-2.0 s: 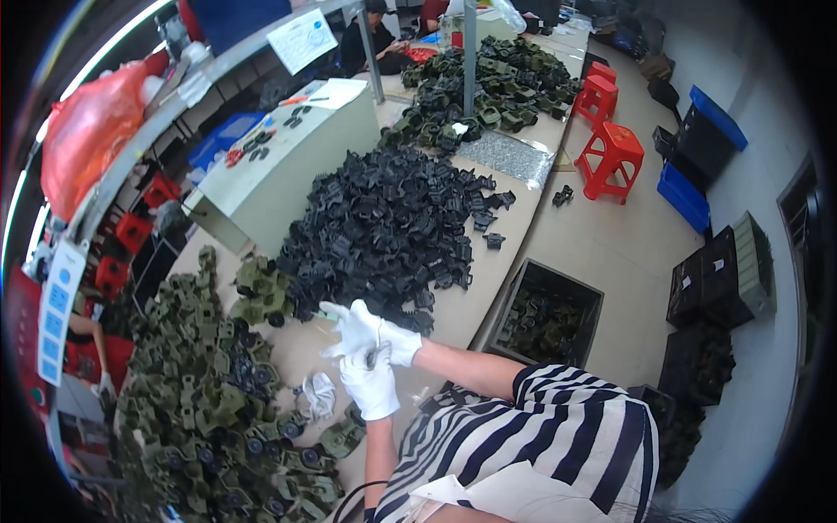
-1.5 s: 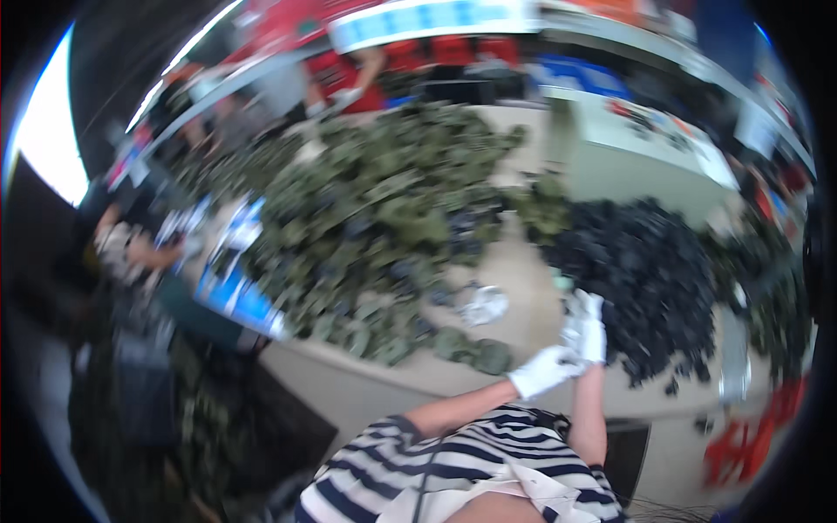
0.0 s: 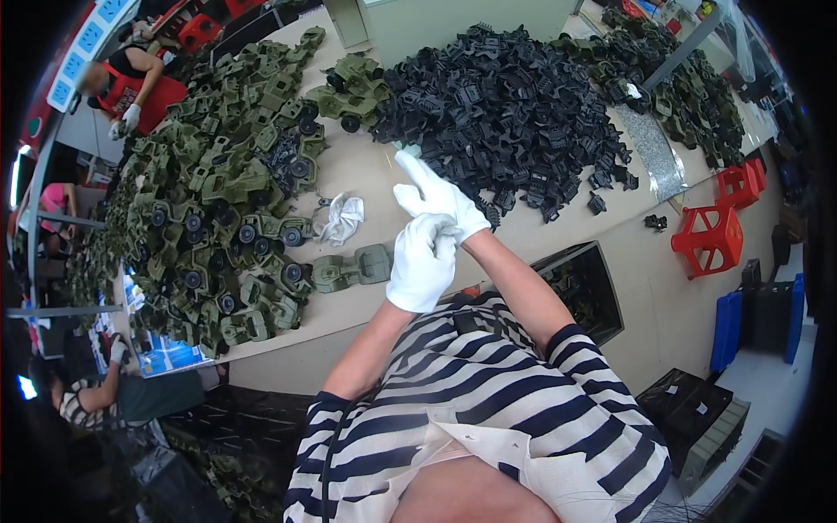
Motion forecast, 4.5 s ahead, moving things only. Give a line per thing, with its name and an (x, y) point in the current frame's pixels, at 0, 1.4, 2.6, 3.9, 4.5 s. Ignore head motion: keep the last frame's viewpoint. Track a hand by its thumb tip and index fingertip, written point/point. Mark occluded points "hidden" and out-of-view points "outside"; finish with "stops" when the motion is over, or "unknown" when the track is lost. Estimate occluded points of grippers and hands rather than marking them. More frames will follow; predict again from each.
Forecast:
left hand: (440, 232)/(445, 223) (461, 217)/(449, 213) (488, 250)/(477, 252) (473, 230)/(458, 243) (462, 210)/(444, 197)
right hand: (399, 194)/(400, 159) (425, 161)/(431, 147) (434, 195)/(412, 151) (546, 136)/(472, 97) (517, 109)/(469, 90)

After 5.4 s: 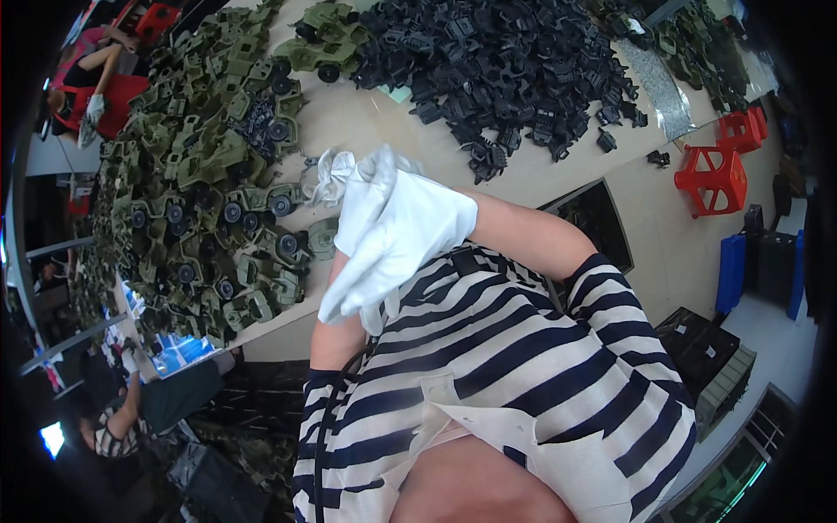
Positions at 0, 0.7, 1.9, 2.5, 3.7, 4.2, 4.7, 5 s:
white work glove: (332, 177) (335, 165) (402, 151) (372, 128) (338, 149) (351, 139) (318, 147) (324, 141)
left hand: (372, 145)/(396, 165) (348, 153)/(336, 161) (405, 154)/(420, 150) (363, 117)/(381, 113) (328, 141)/(328, 145) (329, 135)/(351, 103) (297, 145)/(300, 111) (301, 157)/(310, 125)
right hand: (362, 300)/(335, 287) (460, 124)/(481, 168) (420, 163)/(428, 157) (389, 174)/(391, 166) (369, 108)/(379, 88) (334, 86)/(344, 65) (355, 198)/(363, 187) (348, 223)/(354, 210)

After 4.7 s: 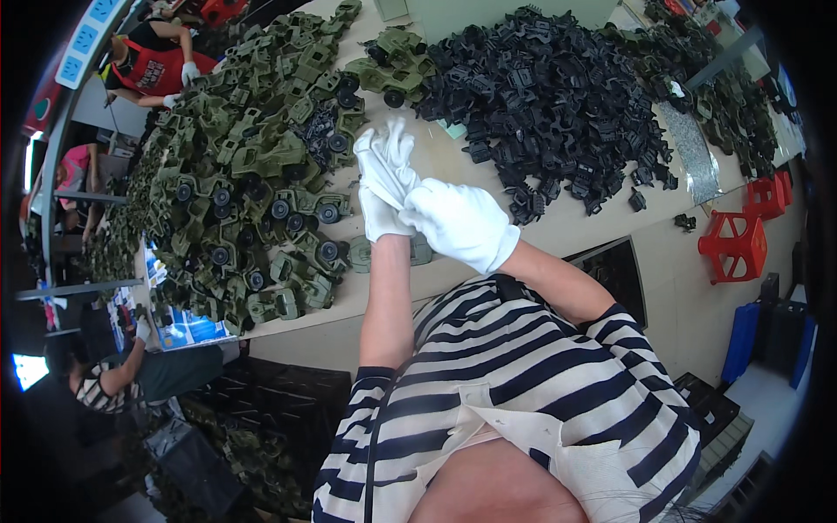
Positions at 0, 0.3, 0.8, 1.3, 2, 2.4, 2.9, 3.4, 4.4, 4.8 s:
left hand: (364, 158)/(374, 128) (365, 170)/(376, 143) (381, 168)/(384, 142) (459, 171)/(464, 148) (435, 165)/(429, 138) (441, 131)/(404, 101) (414, 132)/(418, 101) (423, 141)/(421, 103) (356, 124)/(370, 116) (384, 125)/(390, 131)
right hand: (411, 216)/(419, 208) (402, 238)/(409, 227) (395, 242)/(406, 235) (449, 124)/(479, 79) (442, 172)/(448, 148) (429, 236)/(427, 232) (436, 201)/(441, 185) (460, 136)/(451, 149) (417, 246)/(417, 239) (417, 221)/(425, 212)

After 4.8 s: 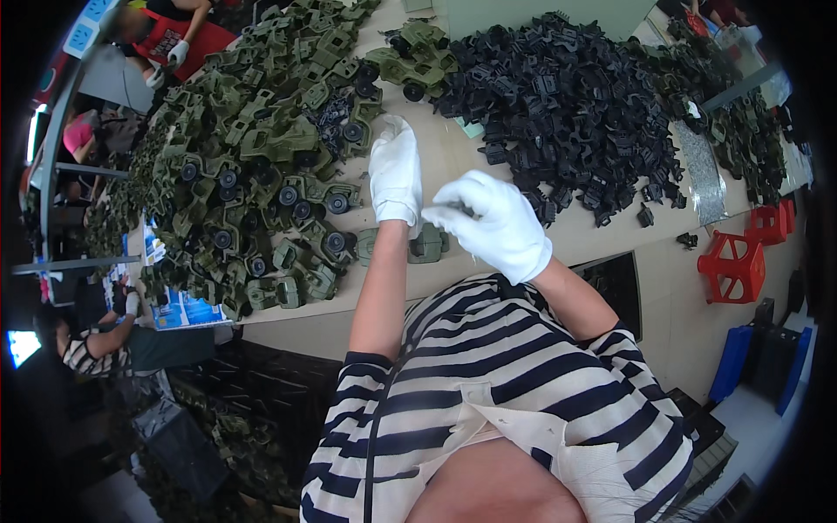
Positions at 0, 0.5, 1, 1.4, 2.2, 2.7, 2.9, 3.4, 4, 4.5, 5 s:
green toy jeep: (409, 243) (409, 243) (414, 240) (462, 230) (433, 241) (433, 240) (444, 257) (452, 267) stops
black plastic bumper part: hidden hidden (537, 213) (537, 214) (482, 225) (481, 190) (468, 200) (477, 198) (486, 199) (483, 192) (482, 189)
left hand: (402, 119)/(407, 125) (422, 156)/(418, 165) (401, 253)/(401, 233) (432, 228)/(435, 199) (444, 236)/(404, 206) (448, 243)/(427, 196) (454, 266)/(451, 204) (477, 263)/(470, 204) (484, 262)/(478, 204) (481, 259)/(469, 195) (484, 254)/(472, 193)
right hand: (434, 222)/(441, 213) (407, 281)/(406, 272) (543, 217)/(546, 213) (552, 209)/(564, 203) (496, 215)/(497, 213) (479, 199)/(485, 193) (481, 219)/(465, 195) (498, 208)/(477, 193) (506, 210)/(483, 195) (506, 200)/(482, 188) (503, 197)/(483, 187)

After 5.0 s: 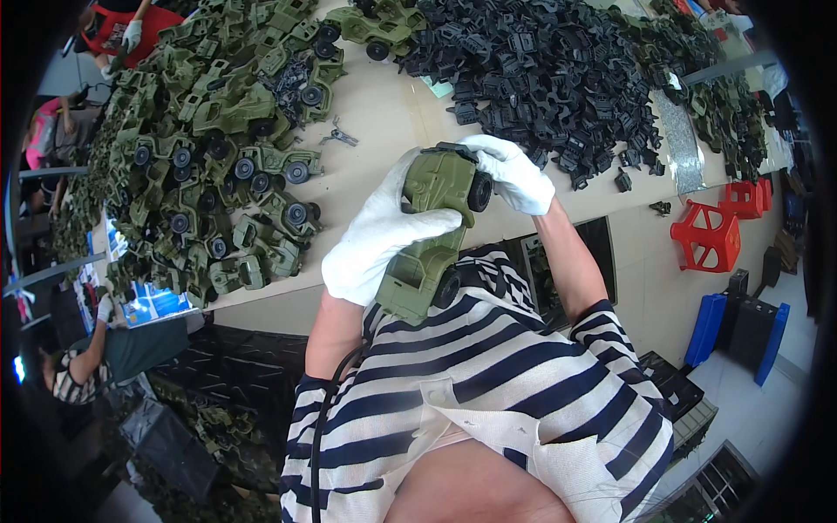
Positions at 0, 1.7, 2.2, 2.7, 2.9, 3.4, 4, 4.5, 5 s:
green toy jeep: (429, 234) (581, 240) hidden hidden hidden hidden hidden hidden hidden
green toy jeep: (280, 165) (277, 162) (365, 164) (382, 200) (379, 198) (380, 190) (415, 221) (425, 219) (426, 219)
black plastic bumper part: hidden (510, 176) (510, 176) (510, 176) (509, 176) (478, 166) (449, 156) (448, 147) (452, 145)
left hand: (459, 221)/(443, 154) (304, 189)/(292, 161) (364, 190)/(369, 160) (378, 194)/(327, 175) (379, 181)/(319, 170) (390, 187)/(366, 156) (427, 231)/(412, 163) (443, 216)/(426, 160) (448, 210)/(427, 162)
right hand: (476, 158)/(453, 148) (611, 199)/(614, 198) (563, 202)/(574, 194) (512, 180)/(527, 165) (517, 175)/(527, 161) (483, 157)/(479, 150) (463, 168)/(435, 143) (467, 150)/(440, 144) (470, 122)/(447, 136)

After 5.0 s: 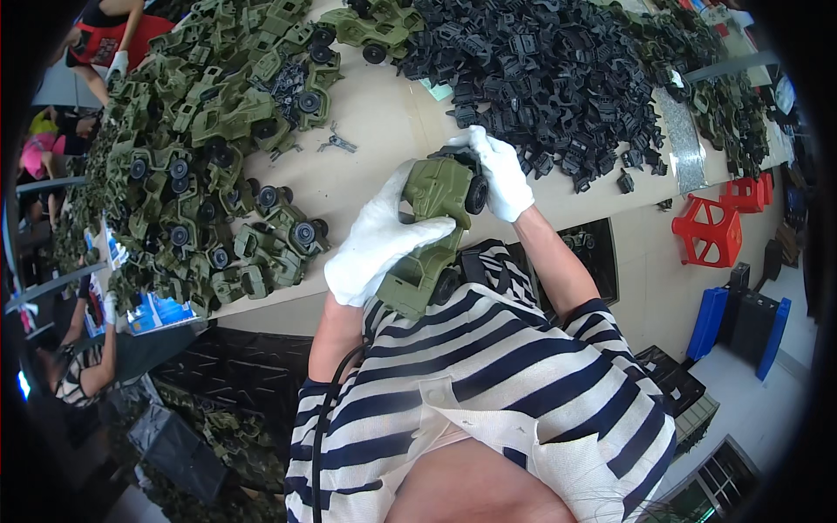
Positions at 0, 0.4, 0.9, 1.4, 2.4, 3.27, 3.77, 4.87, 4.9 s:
green toy jeep: (429, 235) (430, 234) (431, 235) (431, 230) (482, 199) hidden hidden hidden hidden
green toy jeep: (288, 220) (288, 220) (288, 220) (288, 220) (288, 220) (368, 200) (401, 207) (401, 222) (405, 227)
black plastic bumper part: (454, 154) (453, 151) (454, 154) (423, 158) (508, 140) hidden hidden hidden hidden
black plastic bumper part: hidden hidden hidden hidden hidden (506, 186) (503, 185) (451, 152) (448, 150)
left hand: (451, 224)/(428, 172) (452, 220)/(432, 169) (452, 220)/(434, 167) (416, 196)/(397, 140) (441, 221)/(339, 131) (378, 195)/(346, 193) (414, 225)/(384, 176) (415, 218)/(405, 188) (423, 224)/(414, 192)
right hand: (472, 130)/(448, 143) (471, 128)/(446, 145) (462, 137)/(451, 152) (428, 216)/(419, 144) (542, 121)/(477, 102) (621, 234)/(625, 232) (492, 195)/(509, 177) (458, 171)/(453, 152) (461, 164)/(450, 147)

